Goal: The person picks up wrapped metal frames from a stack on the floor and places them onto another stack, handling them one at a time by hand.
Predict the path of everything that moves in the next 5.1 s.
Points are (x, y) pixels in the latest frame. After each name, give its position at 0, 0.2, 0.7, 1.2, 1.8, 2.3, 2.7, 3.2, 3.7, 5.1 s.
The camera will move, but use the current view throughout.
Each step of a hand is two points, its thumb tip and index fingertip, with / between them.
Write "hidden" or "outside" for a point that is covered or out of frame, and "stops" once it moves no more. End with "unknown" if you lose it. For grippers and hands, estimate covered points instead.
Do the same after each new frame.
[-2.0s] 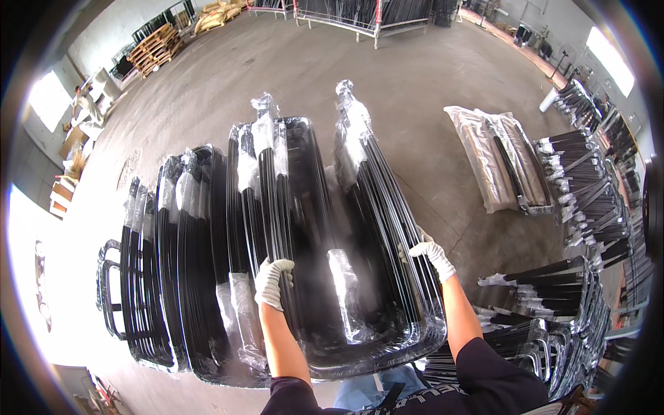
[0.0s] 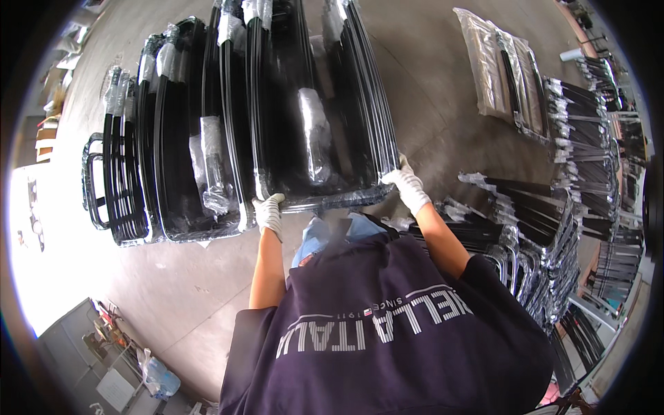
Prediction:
wrapped black U-shaped metal frame bundle: (316, 109) (314, 105) (322, 129) (319, 129) (317, 119) (319, 118) (312, 120) (306, 114) (318, 73) (318, 73)
left hand: (282, 196)/(263, 193) (270, 174)/(253, 164) (254, 135)/(239, 124) (261, 146)/(245, 132) (265, 189)/(259, 183) (275, 191)/(264, 183) (277, 192)/(256, 183) (303, 200)/(299, 193) (321, 202)/(320, 189) (145, 297)/(144, 287)
right hand: (383, 175)/(389, 155) (376, 134)/(390, 125) (372, 91)/(378, 70) (368, 109)/(375, 87) (381, 161)/(388, 142) (382, 165)/(392, 147) (393, 147)/(386, 146) (414, 176)/(400, 176) (366, 205)/(366, 197) (83, 331)/(79, 323)

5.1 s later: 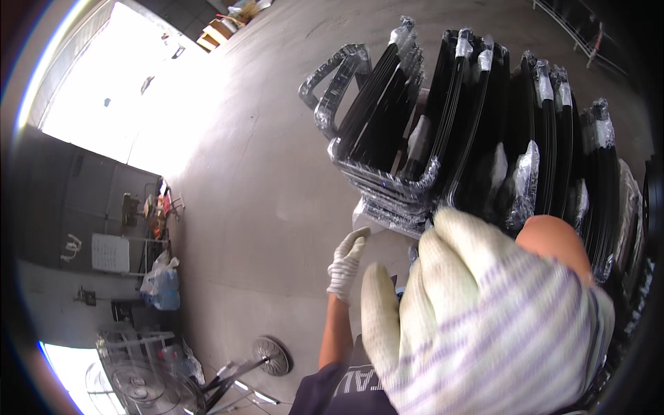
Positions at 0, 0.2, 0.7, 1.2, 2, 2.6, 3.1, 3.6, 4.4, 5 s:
wrapped black U-shaped metal frame bundle: (342, 99) (342, 99) (342, 99) (342, 99) (339, 68) (324, 68) (322, 81) (319, 79) (329, 31) outside
wrapped black U-shaped metal frame bundle: (324, 81) (324, 81) (324, 81) (329, 70) (346, 94) stops
left hand: (365, 238)/(367, 227) (336, 227)/(331, 214) (258, 182)/(265, 181) (276, 124)/(283, 126) (325, 71)/(333, 73) (331, 47)/(334, 55) (351, 51)/(348, 59) (346, 71)/(346, 71) (338, 22)/(340, 23) outside
right hand: (300, 186)/(307, 164) (282, 119)/(294, 107) (294, 147)/(303, 147) (301, 96)/(313, 99) (307, 82)/(328, 86) (314, 99)/(318, 112) (309, 105)/(305, 108) (304, 97)/(301, 98) (320, 33)/(321, 40) outside/(371, 0)

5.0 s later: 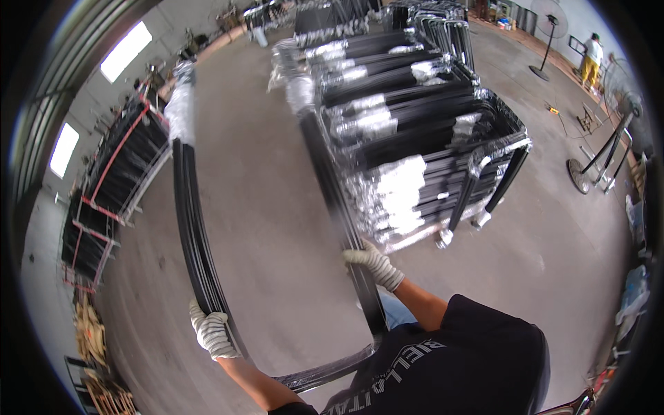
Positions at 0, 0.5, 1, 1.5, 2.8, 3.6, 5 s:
wrapped black U-shaped metal frame bundle: (275, 254) (330, 119) (371, 109) (383, 111) (385, 125) (390, 127) (402, 134)
left hand: (220, 319)/(199, 300) (253, 113)/(255, 96) (325, 83)/(333, 73) (343, 89)/(352, 85) (323, 118)/(323, 118) (334, 114)/(336, 101) (369, 104)/(374, 99)
right hand: (344, 255)/(346, 245) (374, 138)/(373, 147) (386, 128)/(386, 135) (394, 121)/(396, 128) (352, 158)/(365, 174) (395, 143)/(409, 157) (406, 137)/(419, 155)

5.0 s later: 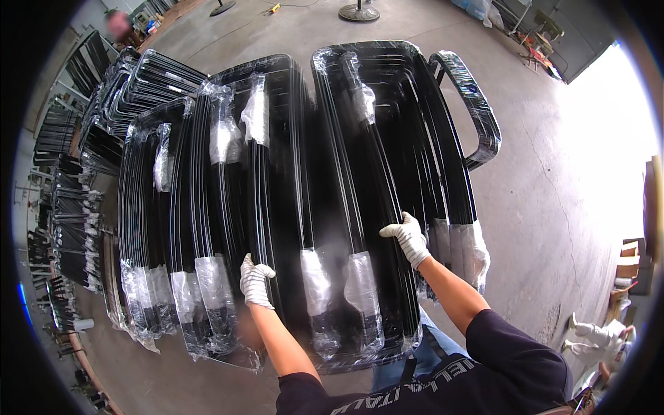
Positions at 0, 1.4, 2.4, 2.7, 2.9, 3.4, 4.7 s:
wrapped black U-shaped metal frame bundle: (327, 223) (320, 255) (322, 260) (328, 257) stops
left hand: (270, 269)/(249, 254) (284, 342)/(268, 329) (306, 353)/(280, 346) (402, 336)/(387, 323) (408, 326)/(382, 300) (416, 344)/(401, 327) (394, 341)/(369, 327)
right hand: (382, 231)/(395, 214) (424, 309)/(408, 314) (452, 331)/(447, 332) (469, 349)/(463, 349) (482, 354)/(475, 352) (496, 337)/(491, 330) (454, 319)/(452, 292)

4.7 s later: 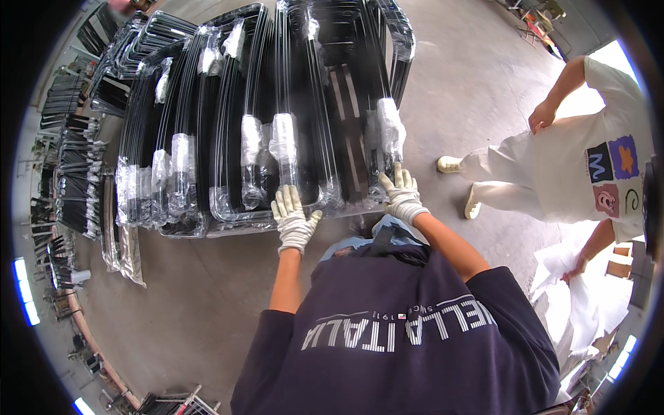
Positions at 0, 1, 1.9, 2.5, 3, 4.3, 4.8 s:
left hand: (318, 210)/(292, 186) (301, 189)/(273, 178) (301, 184)/(275, 177) (301, 184)/(276, 178) (302, 184)/(278, 178) (296, 189)/(266, 182) (416, 114)/(399, 97)
right hand: (386, 206)/(381, 174) (384, 200)/(379, 174) (384, 189)/(379, 175) (385, 201)/(379, 174) (384, 205)/(380, 175) (442, 164)/(434, 158) (499, 154)/(491, 152)

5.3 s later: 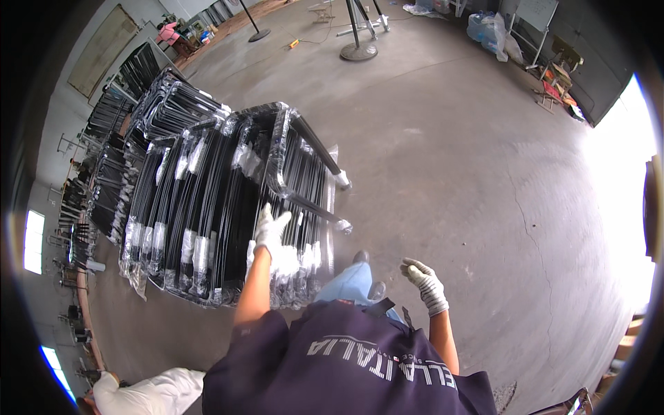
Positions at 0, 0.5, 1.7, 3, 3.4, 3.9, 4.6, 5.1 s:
wrapped black U-shaped metal frame bundle: (301, 171) (297, 165) (321, 156) (382, 185) (395, 189) (433, 247) (404, 412) outside
left hand: (288, 215)/(265, 205) (282, 172)/(261, 171) (325, 184)/(298, 183) (358, 211)/(369, 220) (380, 216)/(385, 217) (454, 270)/(457, 269) outside outside
right hand: (411, 268)/(404, 261) (460, 242)/(453, 241) (369, 96)/(361, 101) (347, 152)/(355, 152) (369, 160)/(372, 159) (400, 218)/(401, 214) (390, 358)/(377, 367) (314, 404)/(303, 410)

